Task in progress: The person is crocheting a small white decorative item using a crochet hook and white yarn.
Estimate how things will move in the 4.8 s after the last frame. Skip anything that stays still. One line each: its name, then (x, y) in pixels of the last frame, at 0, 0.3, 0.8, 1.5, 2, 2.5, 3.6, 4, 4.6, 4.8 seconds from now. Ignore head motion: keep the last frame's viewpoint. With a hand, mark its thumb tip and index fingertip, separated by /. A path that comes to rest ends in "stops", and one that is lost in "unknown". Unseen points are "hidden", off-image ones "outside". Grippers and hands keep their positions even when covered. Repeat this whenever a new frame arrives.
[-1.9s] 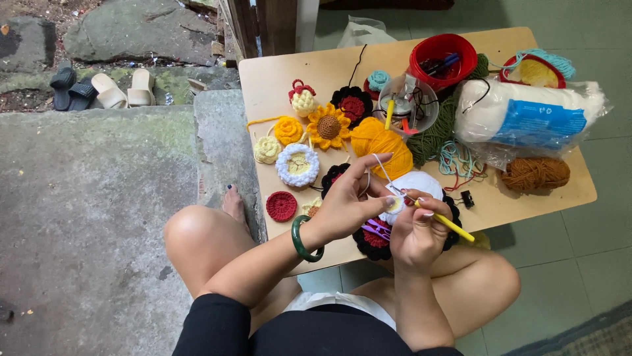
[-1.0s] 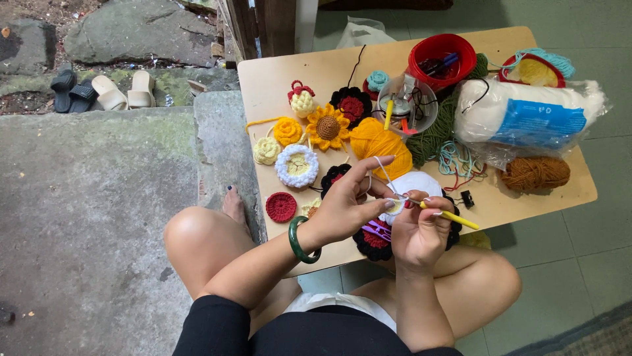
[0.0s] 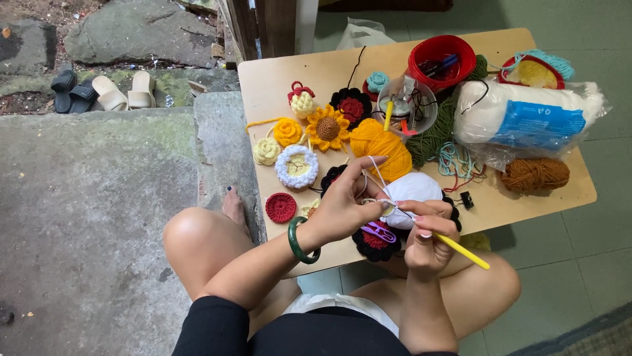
yellow-handled crochet hook: (444, 238) (440, 243) (440, 231) (434, 222) (444, 230) (431, 238) (437, 232) (435, 235) (431, 237) (434, 232)
left hand: (383, 206)/(381, 157) (380, 204)/(378, 155) (386, 203)/(383, 156) (382, 202)/(376, 149) (381, 204)/(375, 150) (379, 197)/(366, 147) (387, 195)/(370, 151) stops
right hand: (425, 234)/(413, 225) (418, 234)/(409, 224) (426, 220)/(415, 213) (428, 217)/(418, 212) (433, 226)/(421, 221) (410, 229)/(401, 223) (429, 219)/(416, 212) (425, 224)/(413, 216) (417, 223)/(407, 216) (428, 224)/(417, 216)

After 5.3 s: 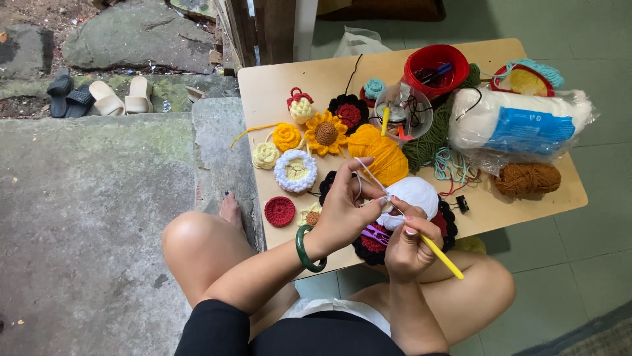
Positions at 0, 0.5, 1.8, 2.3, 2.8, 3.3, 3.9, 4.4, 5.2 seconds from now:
yellow-handled crochet hook: (428, 241) (415, 243) (403, 246) (404, 245) (408, 242) (409, 242) (407, 237) (415, 233) (408, 243)
left hand: (383, 204)/(371, 159) (382, 201)/(376, 158) (382, 204)/(375, 158) (387, 204)/(374, 162) (384, 201)/(369, 159) (391, 201)/(381, 158) (391, 204)/(385, 160) (387, 203)/(377, 158) (387, 206)/(375, 163)
right hand: (412, 228)/(404, 222) (400, 222)/(394, 217) (390, 220)/(386, 218) (391, 219)/(389, 219) (391, 220)/(392, 219) (398, 218)/(397, 213) (395, 215)/(395, 211) (398, 214)/(400, 208) (398, 229)/(393, 229)

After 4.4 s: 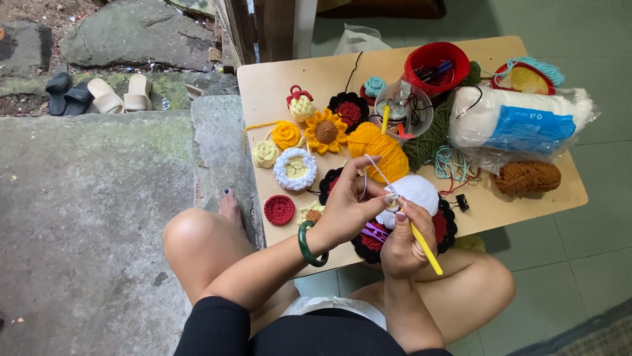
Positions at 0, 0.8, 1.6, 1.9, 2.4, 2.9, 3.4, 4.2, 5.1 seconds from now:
yellow-handled crochet hook: (416, 232) (408, 243) (426, 237) (427, 235) (429, 222) (426, 215) (430, 214) (430, 215) (436, 239)
small white and cream crochet piece: (392, 204) (390, 207) (388, 203) (385, 200) (381, 196) (379, 195) (387, 203) (384, 205) (386, 208)
left hand: (388, 202)/(378, 156) (388, 205)/(376, 162) (382, 201)/(374, 159) (378, 196)/(369, 160) (371, 191)/(362, 164) (373, 189)/(365, 160) (380, 195)/(378, 163) stops
right hand: (399, 213)/(401, 207) (398, 228)/(393, 228) (412, 224)/(407, 219) (413, 223)/(409, 219) (412, 210)/(406, 207) (412, 206)/(406, 202) (426, 210)/(419, 206) (426, 212)/(417, 208) (420, 229)/(411, 223)

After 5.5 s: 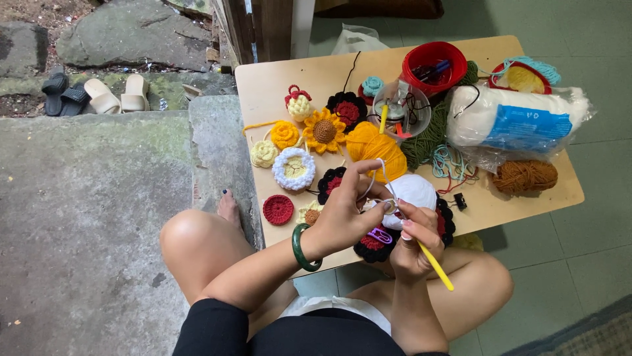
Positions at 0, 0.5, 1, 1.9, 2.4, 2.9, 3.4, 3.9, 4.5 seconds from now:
yellow-handled crochet hook: (425, 249) (410, 248) (413, 242) (427, 246) (428, 248) (413, 252) (409, 253) (415, 250) (420, 243)
small white and cream crochet piece: (388, 207) (387, 206) (390, 201) (397, 214) (395, 214) (389, 213) (386, 220) (393, 213) (392, 207)
left hand: (383, 207)/(380, 163) (384, 204)/(382, 165) (390, 203)/(376, 166) (397, 217)/(380, 173) (395, 214)/(385, 175) (381, 209)/(401, 190) (380, 209)/(385, 175) (383, 209)/(372, 162) (380, 209)/(372, 156)
right hand: (405, 235)/(400, 227) (397, 230)/(391, 225) (402, 225)/(395, 220) (418, 240)/(418, 238) (419, 239)/(414, 236) (400, 234)/(392, 231) (396, 230)/(390, 227) (401, 234)/(401, 228) (405, 227)/(401, 218)

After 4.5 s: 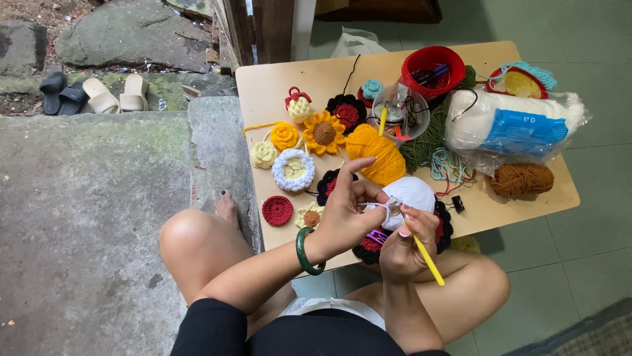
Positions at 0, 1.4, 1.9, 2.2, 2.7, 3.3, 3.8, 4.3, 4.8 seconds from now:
yellow-handled crochet hook: (420, 245) (427, 252) (413, 264) (410, 264) (408, 259) (404, 248) (405, 246) (406, 244) (407, 251)
left hand: (380, 211)/(373, 158) (379, 213)/(388, 204) (368, 206)/(390, 208) (387, 223)/(403, 199) (384, 217)/(406, 205) (391, 214)/(402, 200) (393, 216)/(397, 192) (398, 219)/(399, 193) (382, 206)/(385, 185)
right hand: (405, 229)/(401, 220) (412, 242)/(406, 232) (391, 247)/(394, 241) (385, 245)/(389, 237) (390, 235)/(390, 227) (393, 229)/(394, 219) (393, 230)/(391, 224) (396, 233)/(394, 228) (392, 230)/(388, 227)

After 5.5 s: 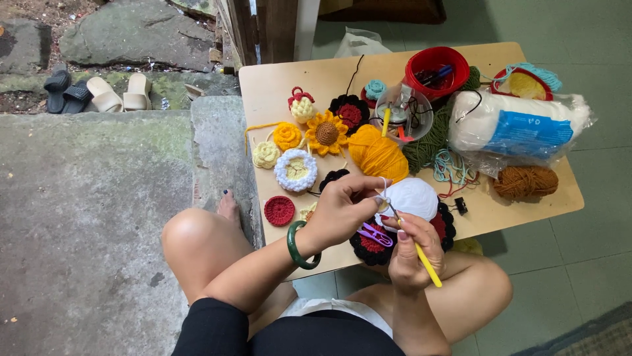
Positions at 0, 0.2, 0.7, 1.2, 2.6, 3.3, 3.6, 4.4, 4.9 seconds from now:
yellow-handled crochet hook: (416, 246) (406, 251) (418, 247) (423, 244) (434, 237) (414, 243) (409, 237) (421, 244) (426, 246)
small white and cream crochet piece: (381, 205) (377, 205) (380, 204) (382, 203) (381, 206) (386, 211) (401, 212) (387, 206) (383, 207)
left hand: (377, 203)/(386, 184) (375, 203)/(386, 188) (377, 201)/(389, 183) (380, 201)/(389, 181) (379, 206)/(393, 192) (386, 209)/(397, 192) (401, 213)/(408, 190) (392, 211)/(398, 184) (384, 209)/(398, 186)
right hand: (402, 230)/(399, 226) (394, 234)/(389, 232) (405, 230)/(399, 220) (413, 227)/(406, 217) (427, 233)/(424, 224) (405, 233)/(402, 223) (403, 231)/(404, 217) (413, 242)/(410, 233) (417, 248)/(413, 237)

